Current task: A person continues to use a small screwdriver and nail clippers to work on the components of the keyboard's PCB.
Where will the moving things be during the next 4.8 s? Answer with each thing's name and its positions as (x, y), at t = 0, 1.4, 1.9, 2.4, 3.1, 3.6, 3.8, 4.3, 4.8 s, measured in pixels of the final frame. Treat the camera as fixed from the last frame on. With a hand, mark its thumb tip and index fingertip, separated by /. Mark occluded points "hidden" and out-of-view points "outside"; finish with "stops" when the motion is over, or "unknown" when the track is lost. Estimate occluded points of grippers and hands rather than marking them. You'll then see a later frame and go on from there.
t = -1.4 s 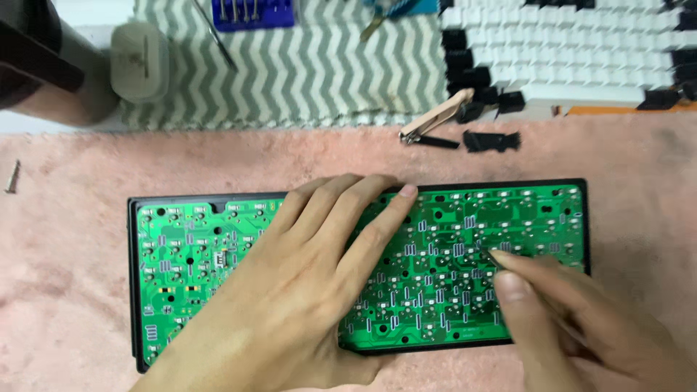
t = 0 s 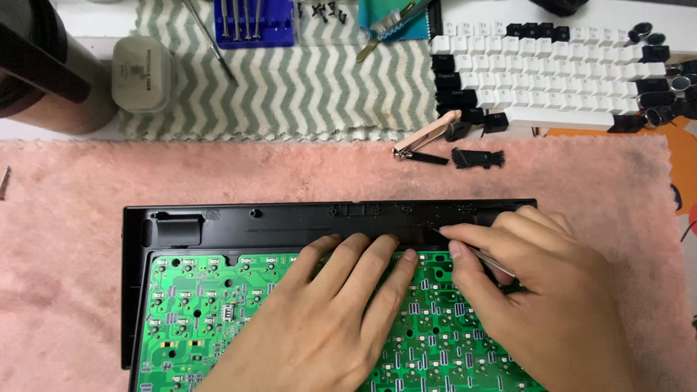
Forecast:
green keyboard PCB in black frame: (365, 332) (366, 328) (379, 324) (377, 318) (368, 317) stops
small metal screwdriver: (490, 261) (527, 335) (493, 320) (478, 335) (447, 309) (440, 299) stops
left hand: (387, 308)/(410, 252) outside/(409, 253) outside/(412, 256) (426, 377)/(399, 266) (421, 375)/(395, 262) (419, 376)/(394, 262) stops
right hand: (461, 240)/(445, 234) (488, 315)/(464, 292) (468, 303)/(459, 294) (459, 303)/(447, 298) (455, 303)/(442, 298) (458, 300)/(443, 300) (457, 300)/(440, 299) (454, 303)/(443, 302) (458, 306)/(447, 308)

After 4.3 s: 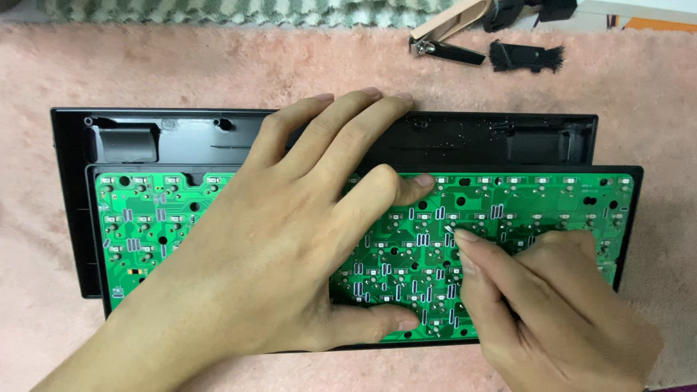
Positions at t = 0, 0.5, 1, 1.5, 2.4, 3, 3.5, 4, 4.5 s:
green keyboard PCB in black frame: (363, 259) (367, 259) (369, 260) (371, 261) (381, 267) (378, 253) (376, 255) (379, 255) (382, 267)
small metal screwdriver: (454, 233) (457, 237) (456, 237) (467, 240) (686, 186) hidden hidden (587, 20) (553, 46)
left hand: (422, 331)/(401, 192) (424, 332)/(403, 193) (427, 331)/(405, 192) (423, 337)/(405, 197) (350, 322)/(406, 196) (377, 274)/(404, 191) (376, 273)/(404, 194) (360, 262)/(403, 196) (348, 356)/(407, 197)
right hand: (478, 245)/(463, 243) (482, 248)/(468, 250) (480, 250)/(461, 243) (486, 256)/(473, 239) (668, 192)/(633, 163) (612, 216)/(577, 176) (532, 180)/(477, 148) (566, 53)/(551, 21) (541, 91)/(534, 39)

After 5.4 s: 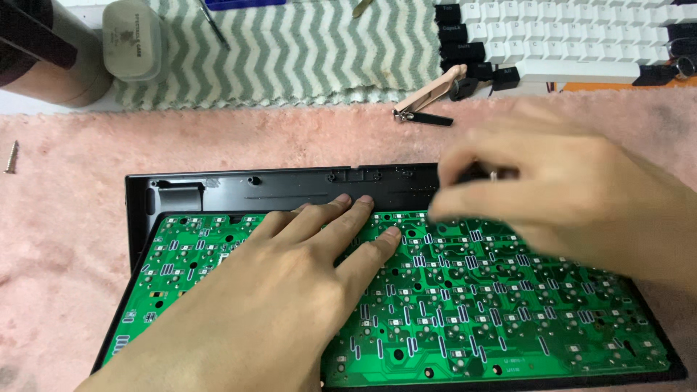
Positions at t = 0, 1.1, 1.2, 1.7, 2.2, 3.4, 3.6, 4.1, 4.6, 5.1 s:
green keyboard PCB in black frame: (379, 292) (368, 287) (365, 284) (358, 282) (360, 283) (363, 281) (363, 281) (364, 282) (359, 285) (352, 290)
small metal screwdriver: (499, 174) (508, 307) (481, 291) (469, 301) (434, 263) (434, 262) (433, 263) (434, 264) (431, 263) (429, 269)
small black double-ended brush: (470, 176) (483, 126) stops
left hand: (332, 372)/(394, 228) (413, 390)/(403, 248) outside/(403, 244) (403, 383)/(404, 227) (403, 383)/(401, 229) (406, 379)/(403, 229) (408, 376)/(402, 231) (407, 380)/(402, 232) (400, 381)/(398, 237) (394, 391)/(398, 240)
right hand: (485, 172)/(443, 213) (471, 279)/(456, 256) (469, 272)/(453, 256) (454, 269)/(444, 268) (448, 267)/(438, 269) (454, 275)/(450, 295) (456, 280)/(452, 299) (478, 273)/(456, 289) (439, 282)/(432, 270) (441, 281)/(432, 275)

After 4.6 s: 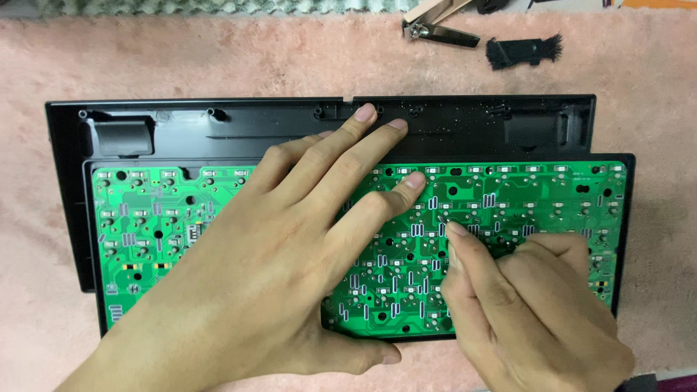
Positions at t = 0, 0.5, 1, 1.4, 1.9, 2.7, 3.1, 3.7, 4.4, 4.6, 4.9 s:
right hand: (454, 248)/(448, 233) (457, 247)/(448, 240) (462, 243)/(456, 234) (471, 241)/(475, 270) (464, 243)/(458, 240) (466, 241)/(457, 234) (467, 244)/(456, 242) (465, 243)/(456, 246) (469, 249)/(464, 261) (473, 244)/(463, 253) (479, 250)/(460, 251)

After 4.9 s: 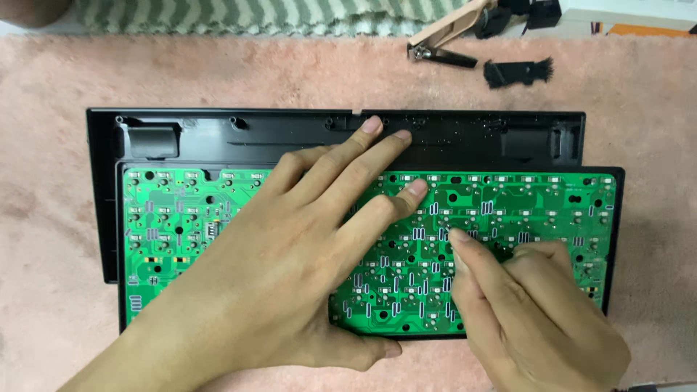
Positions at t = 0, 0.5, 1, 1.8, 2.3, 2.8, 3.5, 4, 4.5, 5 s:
green keyboard PCB in black frame: (367, 252) (368, 251) (366, 253) (361, 251) (357, 254) (360, 260) (372, 268) (365, 266) (363, 266) (377, 251)
small metal screwdriver: (449, 232) (447, 230) (445, 235) (446, 233) (446, 233) (486, 161) (546, 55) (538, 171) (557, 137) hidden
small black double-ended brush: (517, 73) (517, 73) (517, 73) (517, 73) (517, 73) (517, 73) (532, 66) (494, 166) (516, 131) (565, 64)
left hand: (403, 355)/(414, 197) (405, 356)/(413, 198) (401, 358)/(412, 199) (405, 359)/(412, 200) (404, 362)/(410, 201) (387, 391)/(430, 192) (402, 389)/(423, 206) (397, 380)/(418, 198) (397, 377)/(419, 203) (417, 361)/(445, 219)
right hand: (474, 252)/(457, 254) (468, 246)/(459, 264) (466, 238)/(453, 246) (462, 238)/(455, 239) (464, 245)/(452, 237) (625, 220)/(615, 170) (531, 78)/(555, 47) (490, 193)/(461, 190) (498, 166)/(467, 150) (560, 77)/(570, 29)

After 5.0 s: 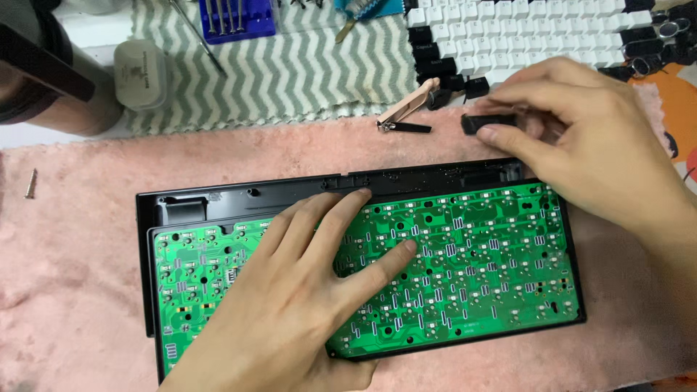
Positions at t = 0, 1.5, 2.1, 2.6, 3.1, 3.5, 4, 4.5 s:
green keyboard PCB in black frame: (365, 277) (348, 265) (342, 264) stops
left hand: (405, 362)/(411, 246) (398, 355)/(369, 192) (398, 352)/(366, 192) (397, 349)/(366, 194) (398, 350)/(366, 194) (397, 348)/(364, 195) (396, 353)/(363, 195) (396, 354)/(363, 195)
right hand: (487, 133)/(487, 100) (426, 258)/(412, 250) (429, 247)/(425, 266) (430, 255)/(434, 272) (440, 248)/(439, 275) (445, 242)/(431, 271) (460, 244)/(439, 268) (449, 246)/(436, 269)

